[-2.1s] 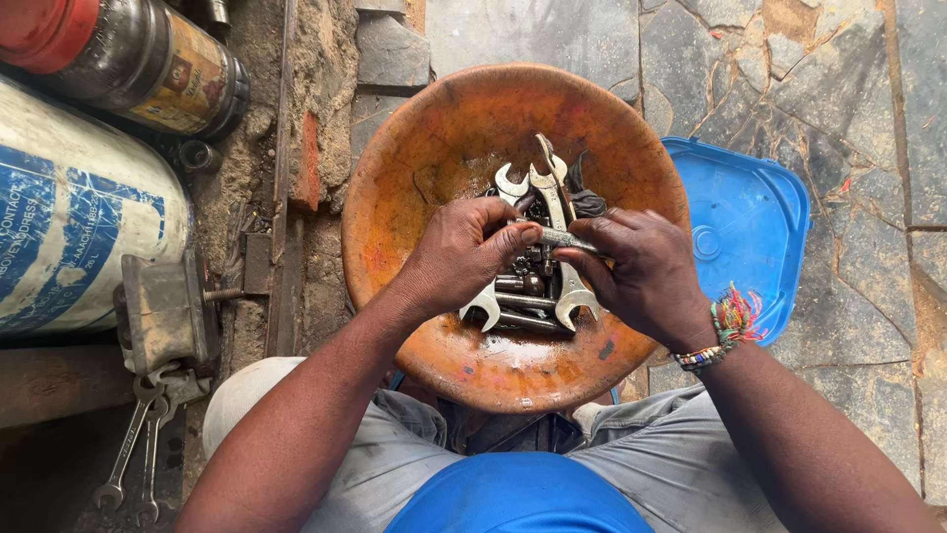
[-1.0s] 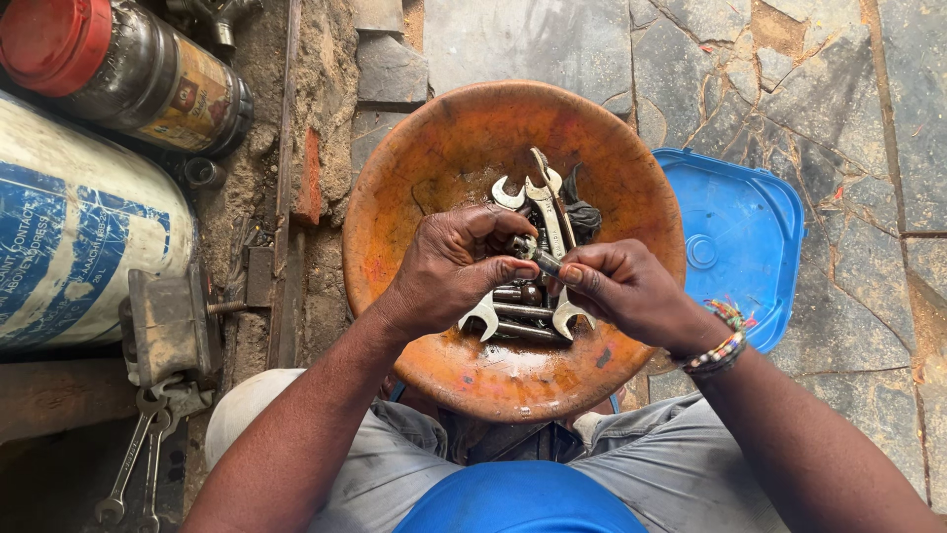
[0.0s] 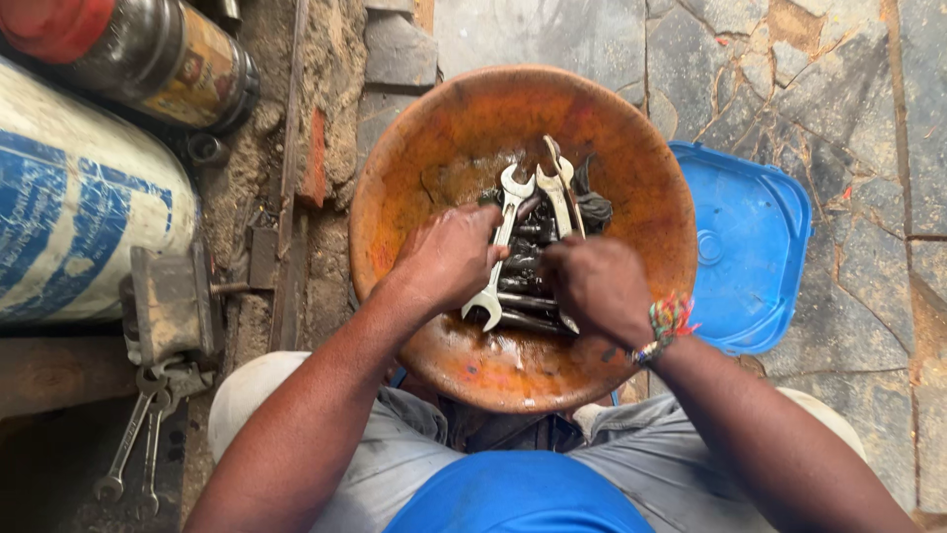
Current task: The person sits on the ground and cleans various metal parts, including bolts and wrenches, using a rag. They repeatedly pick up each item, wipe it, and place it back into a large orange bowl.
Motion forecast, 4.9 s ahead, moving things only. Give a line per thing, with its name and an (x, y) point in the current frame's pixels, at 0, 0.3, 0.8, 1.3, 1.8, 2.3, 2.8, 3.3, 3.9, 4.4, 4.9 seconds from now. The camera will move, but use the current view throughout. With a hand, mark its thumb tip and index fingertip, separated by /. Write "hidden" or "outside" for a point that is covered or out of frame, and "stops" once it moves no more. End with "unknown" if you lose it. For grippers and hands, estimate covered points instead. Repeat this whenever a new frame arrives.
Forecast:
left hand: (504, 251)/(485, 237) (510, 262)/(509, 214) (548, 216)/(525, 242) (543, 222)/(540, 227) (530, 200)/(512, 230) (536, 206)/(525, 219) (545, 225)/(535, 220) (548, 219)/(530, 219) (562, 250)/(546, 226) (571, 268)/(557, 233) (575, 279)/(560, 243)
right hand: (549, 271)/(546, 272) (591, 247)/(586, 253) (596, 240)/(585, 247) (564, 260)/(566, 275) (549, 254)/(573, 245) (546, 251)/(581, 241) (549, 259)/(578, 255) (539, 262)/(568, 246) (546, 270)/(571, 257) (552, 270)/(536, 235) (556, 275)/(539, 237)

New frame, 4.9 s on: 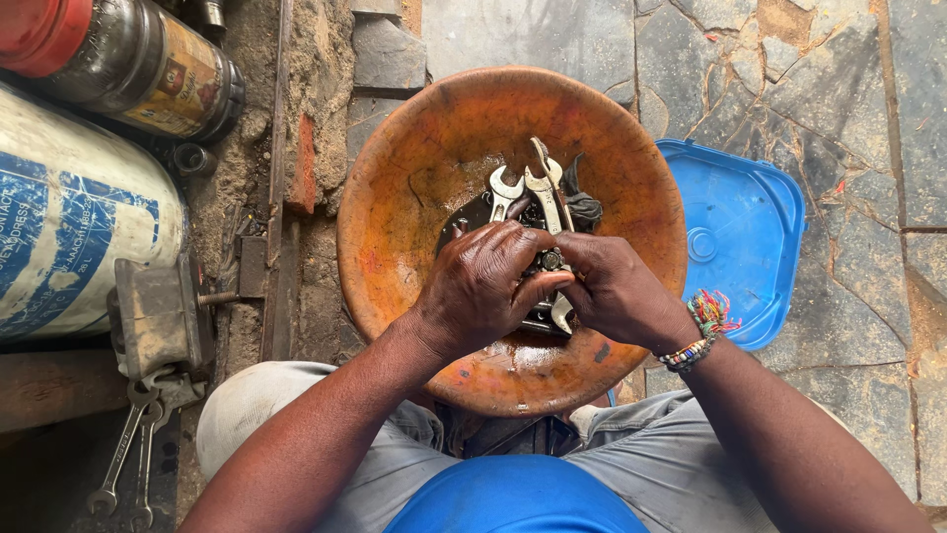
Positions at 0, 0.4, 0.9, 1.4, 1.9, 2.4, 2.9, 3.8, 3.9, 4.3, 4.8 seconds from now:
long hex-head bolt: (550, 259) (547, 254) (547, 257) (551, 259) (553, 265) (543, 250) (554, 239) stops
left hand: (564, 283)/(549, 248) (567, 279)/(538, 245) (564, 280)/(548, 242) (566, 286)/(551, 247) (564, 287)/(549, 249) (560, 272)/(541, 237) (498, 197)/(494, 169) (506, 194)/(507, 194) (500, 195)/(491, 215) (518, 217)/(511, 215) (509, 192)/(506, 189)
right hand: (547, 279)/(528, 241) (540, 277)/(545, 246) (550, 284)/(527, 243) (532, 288)/(550, 242) (532, 293)/(546, 248) (548, 276)/(534, 243) (572, 248)/(573, 236) stops

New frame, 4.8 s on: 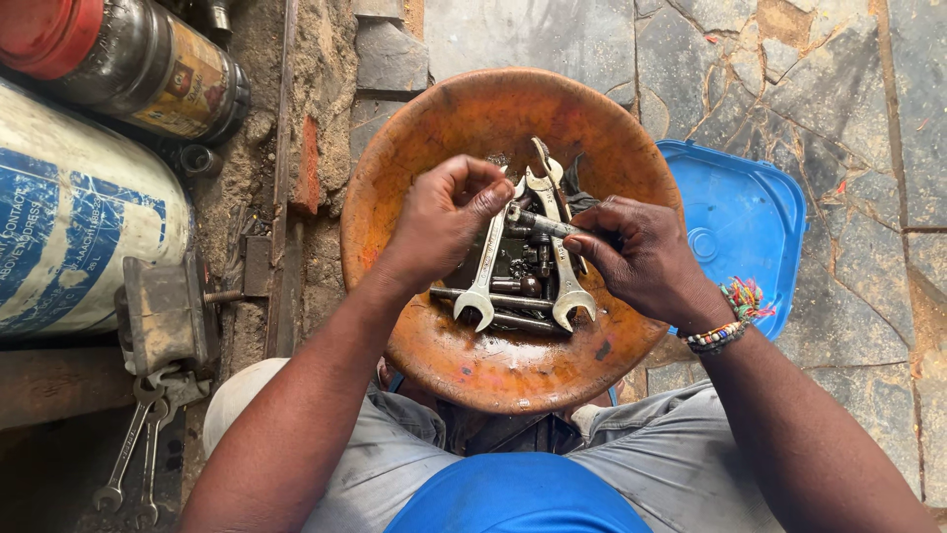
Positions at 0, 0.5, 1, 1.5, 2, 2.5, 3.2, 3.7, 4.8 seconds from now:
left hand: (511, 189)/(508, 185) (510, 221)/(502, 233) (512, 224)/(497, 240) (520, 228)/(527, 211) (509, 207)/(500, 221) (520, 222)/(506, 239) (525, 211)/(525, 211) (520, 214)/(515, 221) (520, 204)/(505, 226)
right hand: (571, 244)/(576, 235) (569, 244)/(573, 236) (568, 244)/(572, 241) (567, 244)/(567, 245) (564, 246)/(566, 242) (562, 252)/(567, 248) (564, 247)/(565, 247) (564, 247)/(568, 250) (564, 247)/(566, 261)

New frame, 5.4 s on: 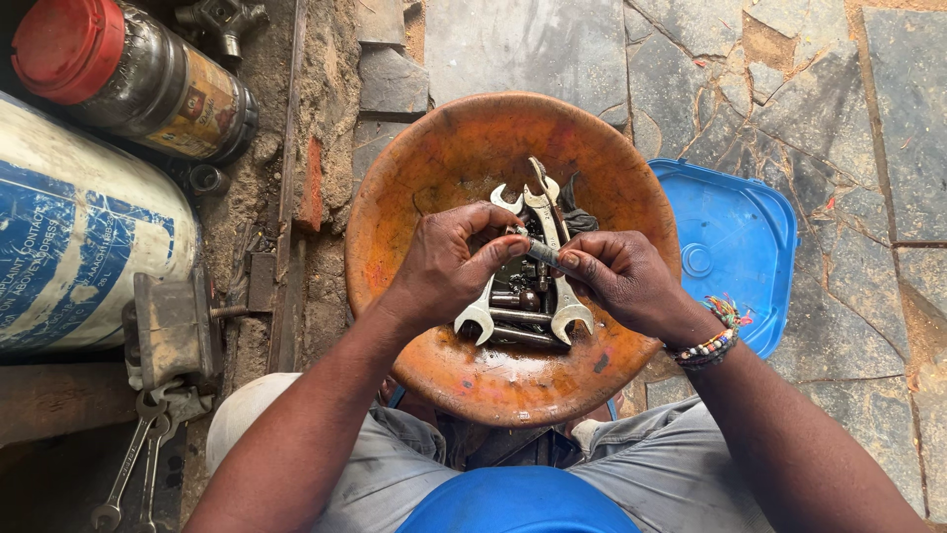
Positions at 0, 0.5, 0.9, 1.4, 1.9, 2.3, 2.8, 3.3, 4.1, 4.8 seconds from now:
long hex-head bolt: (549, 256) (542, 241) (530, 221) (548, 234) (492, 165) (477, 159) (453, 148) (475, 146) (558, 265) (543, 267)
small dark rag: (577, 216) (577, 216) (577, 216) (577, 216) (577, 216) (559, 239) hidden hidden (581, 210) (544, 239)
left hand: (520, 247)/(516, 234) (511, 220)/(516, 204) (485, 203)/(491, 184) (521, 261)/(515, 249) (482, 203)/(490, 204) (471, 191)/(482, 195) (454, 174)/(462, 183) (470, 179)/(476, 172) (568, 279)/(562, 271) (563, 292)/(559, 287)
right hand: (564, 259)/(568, 282) (552, 277)/(541, 247) (571, 264)/(562, 230) (595, 228)/(585, 195) (587, 231)/(576, 192) (559, 247)/(553, 226) (465, 257)/(474, 270) (457, 274)/(464, 276) (566, 199)/(557, 223) (553, 220)/(535, 237)

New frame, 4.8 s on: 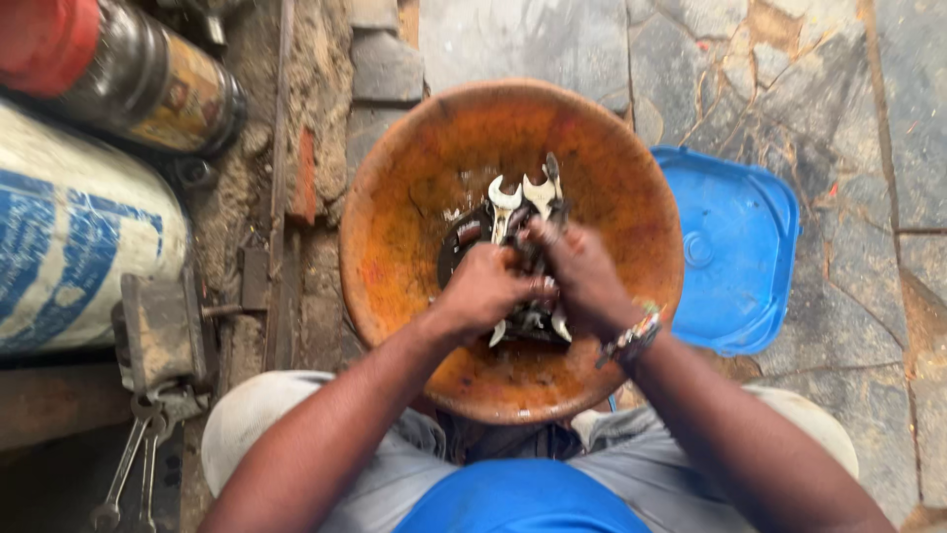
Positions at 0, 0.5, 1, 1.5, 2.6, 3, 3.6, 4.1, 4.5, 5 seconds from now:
long hex-head bolt: (533, 264) (531, 269) (484, 227) (501, 213) (443, 174) (445, 175) (496, 211) (510, 245) (511, 242) (505, 251)
small dark rag: (533, 237) (518, 262) (487, 279) (566, 214) (594, 212) stops
left hand: (553, 289)/(549, 284) (514, 239)/(520, 220) (476, 192)/(480, 194) (501, 225)/(502, 214) (456, 174)/(458, 171) (454, 172)/(456, 171) (499, 228)/(501, 199) (525, 253)/(528, 241) (530, 253)/(522, 246) (534, 261)/(515, 263)
right hand: (542, 217)/(525, 234) (516, 252)/(515, 271) (496, 267)/(479, 276) (582, 187)/(553, 179) (578, 214)/(583, 207) (489, 248)/(470, 231) (548, 194)/(547, 187) (525, 253)/(517, 238) (535, 244)/(529, 216) (521, 257)/(516, 247)

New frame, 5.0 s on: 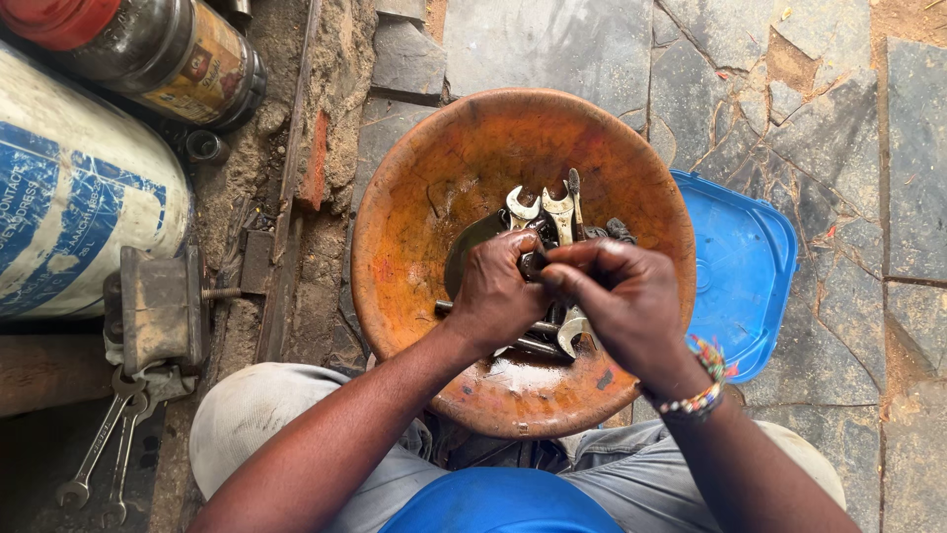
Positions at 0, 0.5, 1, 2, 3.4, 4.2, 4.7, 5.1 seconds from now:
long hex-head bolt: (533, 265) (536, 262) (535, 266) (537, 279) (537, 272) (551, 266) stops
left hand: (562, 279)/(541, 279) (552, 260)/(543, 267) (555, 266)/(544, 268) (568, 280)/(556, 278) (550, 252)/(546, 249) (563, 274)/(557, 263) (567, 282)/(576, 262) (560, 272)/(576, 250)
right hand: (554, 275)/(549, 264) (543, 253)/(559, 265) (541, 242)/(554, 256) (553, 240)/(574, 253) (561, 227)/(575, 247) (577, 248)/(582, 259) (568, 232)/(576, 244) (561, 245)/(577, 262)

